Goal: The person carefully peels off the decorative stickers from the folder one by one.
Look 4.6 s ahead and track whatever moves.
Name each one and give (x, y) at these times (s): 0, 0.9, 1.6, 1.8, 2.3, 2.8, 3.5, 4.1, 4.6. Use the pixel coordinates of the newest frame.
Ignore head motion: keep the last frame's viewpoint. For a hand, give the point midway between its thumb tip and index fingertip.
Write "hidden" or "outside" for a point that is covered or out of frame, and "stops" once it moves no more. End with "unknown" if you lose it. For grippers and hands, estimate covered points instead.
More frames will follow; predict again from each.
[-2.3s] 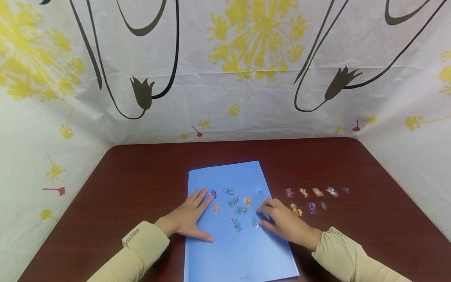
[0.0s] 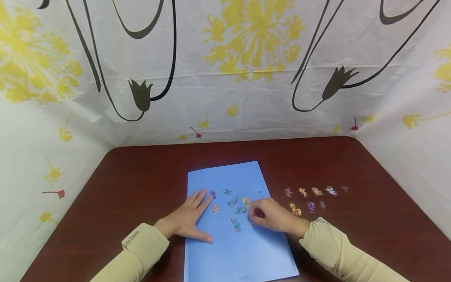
small blue pony sticker: (252, 221) (294, 202) (337, 203) (336, 204) (334, 206) stops
right hand: (256, 219) (298, 199) (343, 205) (341, 206) (339, 207) (340, 206) (329, 197) (263, 196) (247, 201)

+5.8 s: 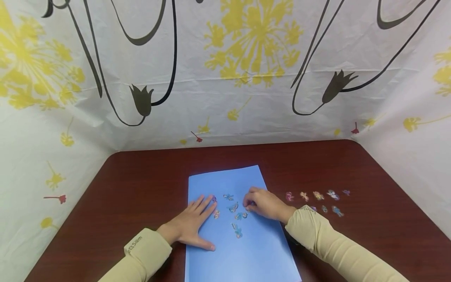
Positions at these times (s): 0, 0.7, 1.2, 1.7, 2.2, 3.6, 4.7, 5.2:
orange-yellow pony sticker: (248, 207) (248, 207) (248, 207) (248, 207) (250, 208) (249, 208) (269, 199) (308, 197)
right hand: (250, 208) (250, 209) (250, 208) (251, 208) (251, 209) (251, 205) (273, 199) (315, 197)

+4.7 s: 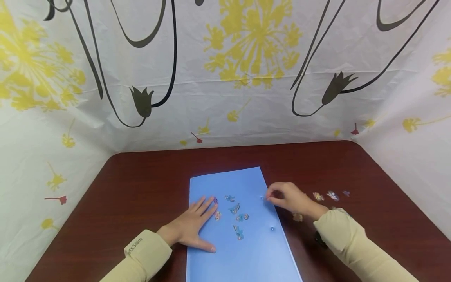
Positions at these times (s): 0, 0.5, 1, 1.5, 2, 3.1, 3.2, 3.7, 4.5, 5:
orange-yellow pony sticker: (268, 200) (307, 198) (337, 201) (348, 207) stops
right hand: (272, 200) (315, 198) (344, 202) (355, 208) (356, 210) (301, 195) (281, 200) (247, 214) (240, 220) (240, 220)

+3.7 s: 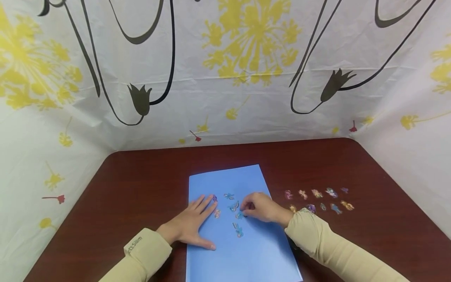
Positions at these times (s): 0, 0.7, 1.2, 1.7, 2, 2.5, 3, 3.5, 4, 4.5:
right hand: (247, 212) (239, 218) (239, 218) (240, 216) (240, 218) (240, 217) (241, 217) (242, 215) (244, 210) (243, 206)

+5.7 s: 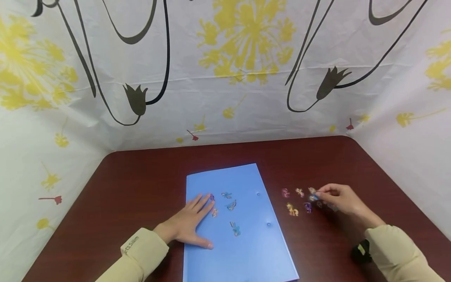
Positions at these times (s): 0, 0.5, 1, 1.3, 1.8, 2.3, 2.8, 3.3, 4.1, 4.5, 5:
wide blue pony sticker with rainbow mane: (314, 197) (351, 197) (361, 200) stops
right hand: (321, 194) (359, 196) (369, 200) (369, 201) (369, 200) (363, 199) (295, 194) (240, 220) (233, 226) stops

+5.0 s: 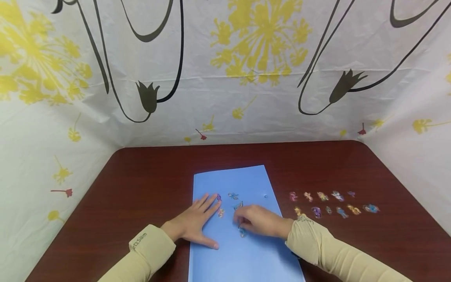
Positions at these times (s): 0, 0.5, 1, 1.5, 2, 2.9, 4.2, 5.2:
blue pony sticker with long rainbow tail: (242, 232) (242, 230) (243, 224) (272, 219) (300, 225) (305, 234) (306, 235) hidden
right hand: (242, 225) (244, 225) (249, 221) (281, 214) (310, 220) (312, 230) (270, 206) (246, 204)

